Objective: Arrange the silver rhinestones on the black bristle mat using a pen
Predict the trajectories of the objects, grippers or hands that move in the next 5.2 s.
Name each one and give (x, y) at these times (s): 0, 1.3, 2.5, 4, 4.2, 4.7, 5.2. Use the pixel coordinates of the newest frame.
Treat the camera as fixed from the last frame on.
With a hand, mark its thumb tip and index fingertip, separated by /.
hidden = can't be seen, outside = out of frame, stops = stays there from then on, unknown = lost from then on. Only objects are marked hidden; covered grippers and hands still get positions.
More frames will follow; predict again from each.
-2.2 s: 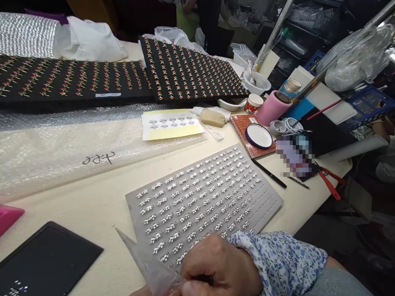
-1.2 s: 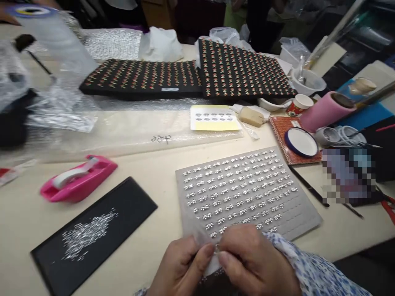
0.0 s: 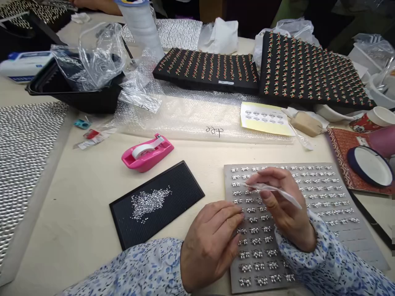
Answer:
clear plastic glue cone: (276, 192) (266, 200) (267, 202) (267, 201) (265, 201) (270, 198) (270, 199)
left hand: (237, 234)/(248, 218) (232, 222)/(239, 214) stops
right hand: (262, 191)/(258, 176) (255, 194)/(242, 191) (256, 194)/(244, 193) (256, 194)/(245, 193) (254, 194)/(243, 193) (260, 190)/(248, 191) (259, 191)/(248, 191)

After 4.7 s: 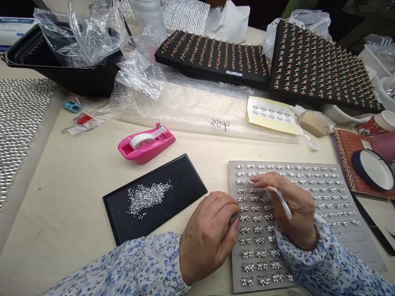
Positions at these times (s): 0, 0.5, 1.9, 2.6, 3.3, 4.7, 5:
clear plastic glue cone: (280, 198) (280, 199) (282, 198) (288, 198) (286, 199) stops

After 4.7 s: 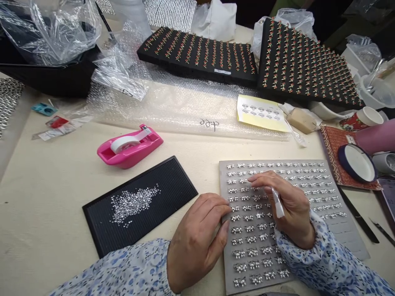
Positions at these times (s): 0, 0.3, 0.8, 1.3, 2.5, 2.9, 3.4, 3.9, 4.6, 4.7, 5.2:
right hand: (265, 188)/(252, 187) (264, 188)/(251, 187) (267, 187)/(254, 186) (264, 189)/(251, 189) (272, 186)/(260, 185) (269, 185)/(256, 185) (268, 185)/(257, 186) stops

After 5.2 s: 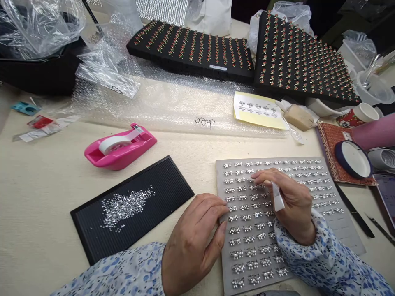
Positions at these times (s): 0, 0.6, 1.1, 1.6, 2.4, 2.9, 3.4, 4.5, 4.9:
clear plastic glue cone: (276, 195) (283, 194) (282, 195) (282, 195) (284, 193) (305, 185) (295, 198) stops
right hand: (269, 183)/(257, 184) (273, 181)/(262, 183) (272, 182)/(261, 185) (273, 182)/(263, 185) (274, 181)/(263, 184) (287, 183)/(274, 178) (279, 186)/(278, 180) (276, 187)/(277, 184) (276, 188)/(277, 185)

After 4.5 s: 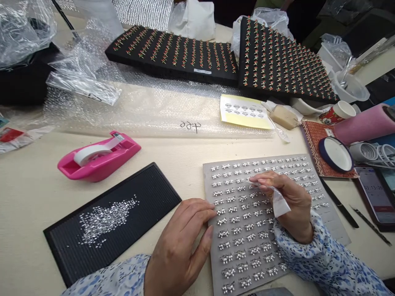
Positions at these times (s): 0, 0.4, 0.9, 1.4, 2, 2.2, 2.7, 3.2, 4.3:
clear plastic glue cone: (278, 199) (278, 200) (279, 200) (279, 200) (286, 198) stops
right hand: (263, 187)/(261, 184) (263, 188)/(261, 185) (262, 189)/(261, 188) (263, 189)/(262, 187) (269, 186)/(269, 183) stops

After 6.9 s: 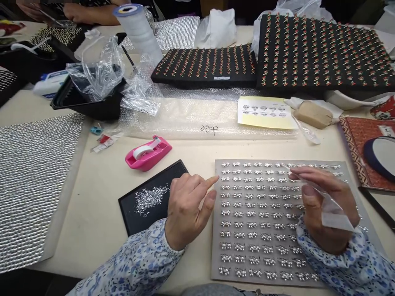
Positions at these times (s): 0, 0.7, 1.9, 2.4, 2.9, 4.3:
clear plastic glue cone: (327, 206) (320, 218) (323, 228) (318, 230) (313, 232) hidden
left hand: (213, 191)/(219, 178) (218, 192)/(223, 191) (233, 216)/(215, 221) (236, 230)/(217, 232) (238, 256)/(215, 249) (218, 231)/(212, 248)
right hand: (304, 188)/(302, 178) (296, 193)/(286, 182) (299, 196)/(288, 189) unknown

